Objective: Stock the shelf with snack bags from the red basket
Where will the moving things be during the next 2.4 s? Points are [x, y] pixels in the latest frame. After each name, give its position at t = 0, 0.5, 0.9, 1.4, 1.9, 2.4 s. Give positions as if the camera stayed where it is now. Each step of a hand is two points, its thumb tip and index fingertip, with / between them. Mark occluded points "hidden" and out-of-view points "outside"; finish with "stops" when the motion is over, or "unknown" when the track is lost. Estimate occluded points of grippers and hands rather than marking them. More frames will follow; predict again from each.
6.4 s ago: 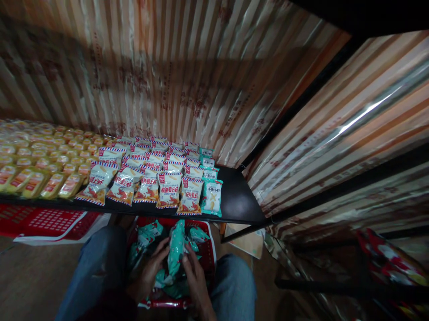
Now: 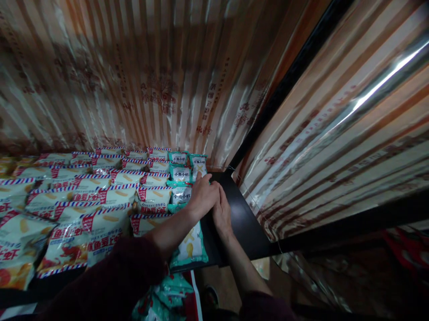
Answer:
teal and white snack bag: [190, 244] [190, 244] [184, 239] [183, 230] [181, 230] [178, 232]
left hand: [211, 185]/[212, 178] [153, 286]/[154, 263] [152, 270]/[154, 254] [153, 264]/[154, 245] [155, 265]/[155, 251] [155, 268]/[155, 251]
right hand: [217, 193]/[217, 184] [203, 232]/[211, 212] [190, 230]/[205, 210] [185, 226]/[201, 205] [183, 228]/[198, 207] [185, 229]/[199, 208]

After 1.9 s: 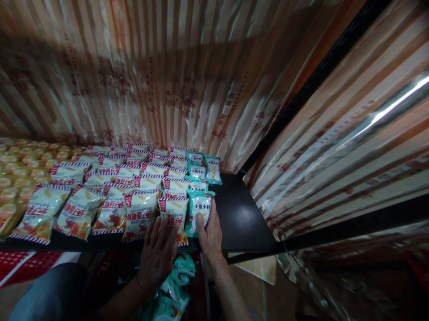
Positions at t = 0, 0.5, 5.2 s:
right hand: [199, 216]/[212, 200] [200, 216]/[213, 202] [176, 296]/[178, 297]

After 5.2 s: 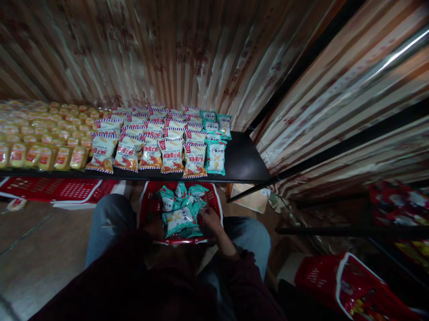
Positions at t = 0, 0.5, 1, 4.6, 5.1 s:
teal and white snack bag: [178, 220] [179, 223] [177, 217] [186, 211] [190, 212]
right hand: [200, 209]/[200, 211] [195, 221]/[198, 220] [193, 221]/[194, 221] [195, 205]/[191, 201] [196, 208]/[193, 205]

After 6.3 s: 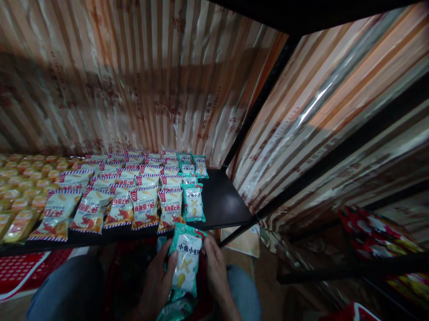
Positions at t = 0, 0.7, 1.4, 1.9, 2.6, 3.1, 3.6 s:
teal and white snack bag: [186, 259] [197, 255] [190, 246] [206, 239] [208, 230] [215, 224] [225, 218]
left hand: [175, 252]/[174, 242] [190, 258]/[183, 237] [179, 245]/[173, 228] [193, 232]/[194, 224] [205, 236]/[208, 220] [212, 228]/[211, 211] [215, 211]/[219, 206]
right hand: [204, 239]/[195, 233] [213, 229]/[207, 240] [213, 242]/[204, 228] [220, 254]/[218, 231] [213, 251]/[215, 233] [220, 247]/[222, 230] [219, 242]/[233, 225]

